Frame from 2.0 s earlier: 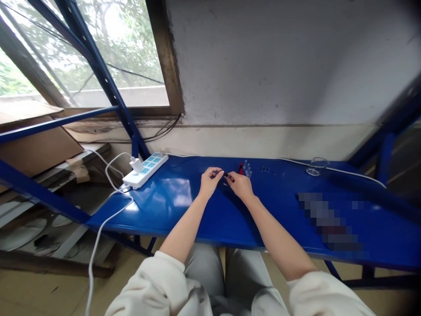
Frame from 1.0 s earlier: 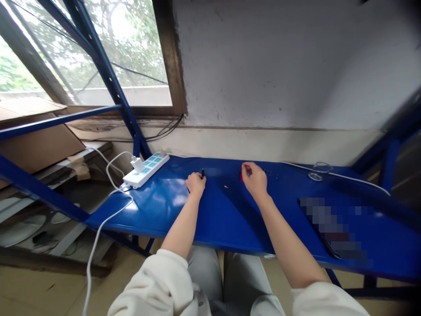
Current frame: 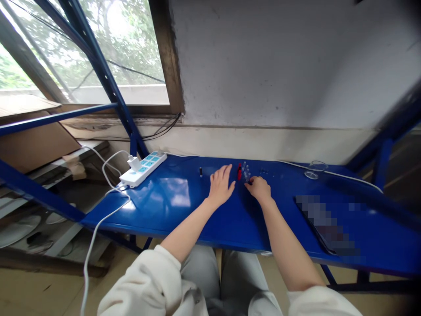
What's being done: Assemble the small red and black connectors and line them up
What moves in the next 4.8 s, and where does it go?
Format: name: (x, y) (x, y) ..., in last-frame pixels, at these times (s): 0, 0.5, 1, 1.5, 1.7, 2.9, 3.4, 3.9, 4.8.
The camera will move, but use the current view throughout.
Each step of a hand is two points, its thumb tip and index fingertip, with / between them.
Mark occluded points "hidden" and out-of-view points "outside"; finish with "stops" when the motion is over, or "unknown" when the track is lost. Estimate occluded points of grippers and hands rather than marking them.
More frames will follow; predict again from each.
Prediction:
small red connector: (239, 176) (239, 174) (234, 175) (232, 175) (232, 174) (234, 178) (212, 165) (204, 171) (205, 171)
left hand: (234, 182)/(232, 165) (239, 179)/(240, 176) (231, 176)/(230, 176) (228, 175)/(228, 175) (228, 175)/(228, 174) (235, 179)/(235, 179) (211, 162)/(211, 162) (205, 168)/(204, 168) (205, 169)/(204, 168)
right hand: (246, 183)/(250, 181) (246, 182)/(248, 181) (242, 182)/(242, 183) (238, 184)/(239, 185) (238, 184)/(239, 185) (235, 183)/(236, 185) (234, 179)/(234, 179) (235, 179)/(234, 181) (239, 182)/(239, 183)

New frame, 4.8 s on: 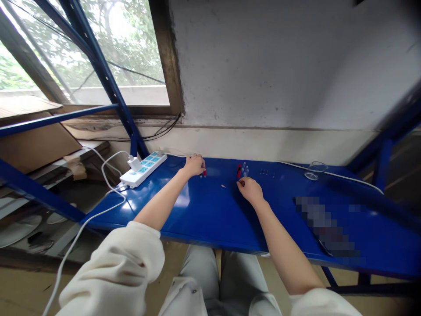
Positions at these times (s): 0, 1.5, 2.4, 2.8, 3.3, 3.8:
small red connector: (239, 175) (226, 175) (227, 173) (232, 176) (235, 172) (211, 171)
left hand: (204, 169)/(204, 169) (223, 176)/(223, 176) (223, 175)/(222, 173) (228, 177)/(227, 176) (231, 169)/(232, 169) (210, 168)/(210, 169)
right hand: (239, 182)/(239, 184) (239, 183)/(238, 179) (243, 172)/(243, 174) (238, 174)/(239, 175) (238, 172)/(236, 171) (235, 175)/(234, 173)

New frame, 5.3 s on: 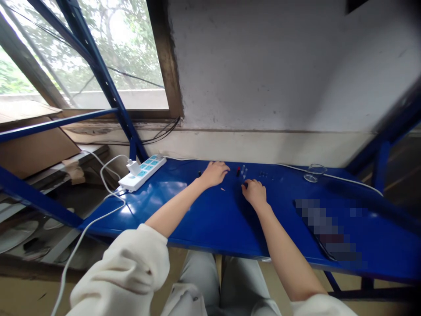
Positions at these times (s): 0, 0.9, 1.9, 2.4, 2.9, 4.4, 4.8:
small black connector: hidden (235, 177) (226, 182) (225, 176) (226, 176) (214, 175) (213, 175)
left hand: (226, 173)/(230, 172) (235, 178)/(236, 177) (228, 182)/(227, 182) (224, 177)/(222, 177) (222, 176)/(222, 176) (213, 173)/(214, 173) (213, 172)/(213, 172)
right hand: (244, 185)/(246, 183) (239, 185)/(242, 178) (239, 181)/(241, 177) (245, 174)/(242, 173) (246, 173)/(244, 175) (241, 178)/(239, 177) (241, 179)/(239, 178)

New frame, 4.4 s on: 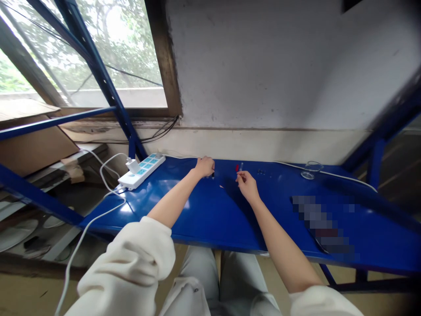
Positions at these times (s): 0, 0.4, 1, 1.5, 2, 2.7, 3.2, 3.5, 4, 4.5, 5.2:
small red connector: (237, 169) (237, 169) (237, 169) (237, 169) (234, 168) (228, 178) (224, 173) (224, 173) (229, 174) (221, 173) (217, 173)
clear plastic sleeve: (241, 166) (241, 166) (241, 166) (241, 166) hidden hidden (231, 175) (231, 175) hidden hidden hidden
left hand: (212, 171)/(213, 171) (211, 170)/(212, 170) (211, 170)/(213, 167) (230, 180)/(231, 180) (227, 181)/(229, 177) (225, 180)/(227, 179) (219, 174)/(219, 173) (219, 174)/(220, 172) (226, 179)/(229, 170) (205, 170)/(208, 169) (224, 180)/(224, 186)
right hand: (239, 176)/(237, 174) (239, 176)/(237, 175) (242, 177)/(240, 176) (240, 175)/(244, 172) (232, 169)/(234, 171) (230, 179)/(229, 181) (231, 179)/(230, 179) (232, 178)/(230, 177) (231, 179)/(231, 172) (219, 177)/(220, 177) (230, 176)/(230, 175)

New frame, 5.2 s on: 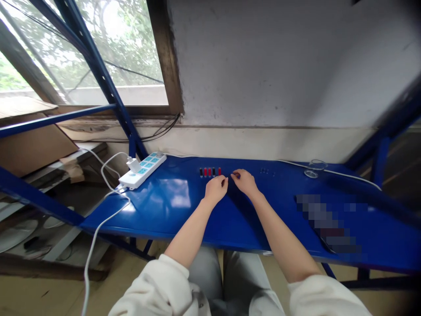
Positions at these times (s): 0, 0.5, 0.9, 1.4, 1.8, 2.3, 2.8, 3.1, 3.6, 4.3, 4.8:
small red connector: (220, 171) (220, 171) (220, 171) (220, 172) (220, 172) (231, 174) (225, 171) (230, 176) (228, 177) (240, 165) (239, 162)
left hand: (227, 179)/(226, 185) (228, 181)/(228, 186) (228, 181)/(227, 186) (222, 179)/(218, 164) (221, 174)/(222, 169) (227, 175)/(228, 172) (221, 170)/(222, 172) (226, 172)/(226, 174) (227, 173)/(229, 172) (227, 181)/(232, 180) (229, 183)/(233, 182)
right hand: (233, 175)/(233, 174) (236, 177)/(233, 177) (236, 178)/(232, 178) (235, 177)/(232, 178) (235, 178)/(231, 179) (239, 170)/(236, 181) (246, 166)/(244, 178) (236, 171)/(233, 173) (228, 179)/(228, 180) (239, 167)/(240, 167) (239, 166)/(240, 166)

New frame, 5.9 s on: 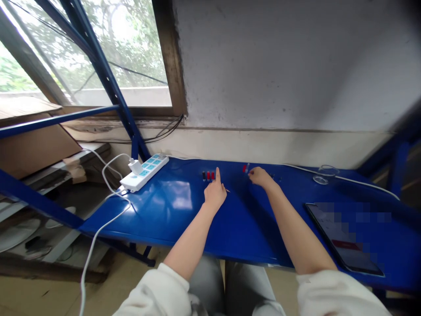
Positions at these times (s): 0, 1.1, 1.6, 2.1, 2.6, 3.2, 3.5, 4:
left hand: (222, 185)/(218, 168) (225, 184)/(224, 181) (232, 177)/(230, 179) (229, 175)/(229, 174) (231, 177)/(231, 177) (220, 172)/(221, 185) (221, 172)/(222, 178) (233, 177)/(230, 180)
right hand: (249, 176)/(248, 176) (237, 187)/(234, 188) (236, 177)/(233, 187) (237, 179)/(236, 181) (241, 176)/(240, 185) (237, 180)/(234, 178) (236, 181)/(234, 181) (235, 180)/(234, 183)

